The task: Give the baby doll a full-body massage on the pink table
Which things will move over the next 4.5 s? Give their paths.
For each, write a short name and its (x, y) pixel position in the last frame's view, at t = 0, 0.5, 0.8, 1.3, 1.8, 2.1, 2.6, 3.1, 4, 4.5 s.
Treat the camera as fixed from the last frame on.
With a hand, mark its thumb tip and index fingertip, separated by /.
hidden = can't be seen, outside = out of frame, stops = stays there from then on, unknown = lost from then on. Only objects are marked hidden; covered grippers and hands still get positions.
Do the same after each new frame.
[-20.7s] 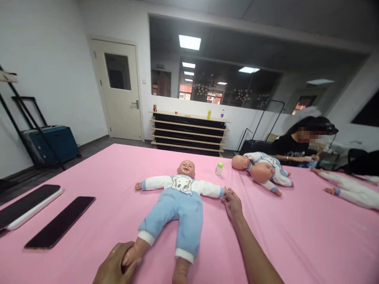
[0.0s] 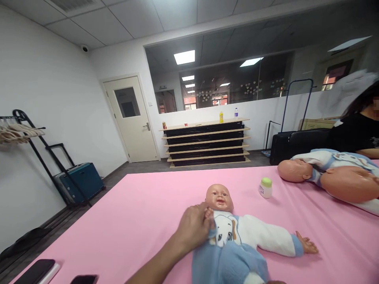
baby doll in blue and white elephant romper: (226, 257) (225, 273) (225, 273) (230, 273) (221, 275) (227, 266) (227, 266) (222, 262) (223, 267) (224, 257)
left hand: (207, 216)/(211, 217) (174, 205)/(173, 206) (172, 203)/(168, 197) (206, 226)/(208, 217) (202, 227)/(204, 218) (205, 223)/(207, 217) (204, 224)/(208, 218) stops

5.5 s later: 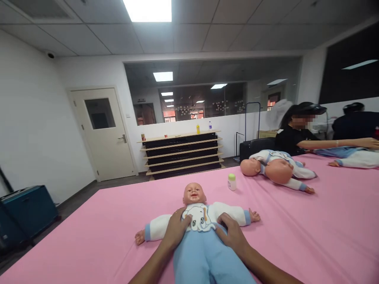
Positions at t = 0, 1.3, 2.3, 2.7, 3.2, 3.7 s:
baby doll in blue and white elephant romper: (201, 241) (202, 264) (197, 259) (200, 261) (206, 254) (208, 262)
left hand: (190, 216)/(188, 208) (186, 216)/(184, 215) (187, 216)/(185, 216) (187, 215)/(186, 216) (189, 215)/(188, 215) (191, 216)/(188, 219)
right hand: (215, 225)/(220, 229) (221, 219)/(217, 217) (217, 221)/(214, 217) (219, 220)/(215, 213) (212, 210)/(213, 215) (198, 213)/(202, 217)

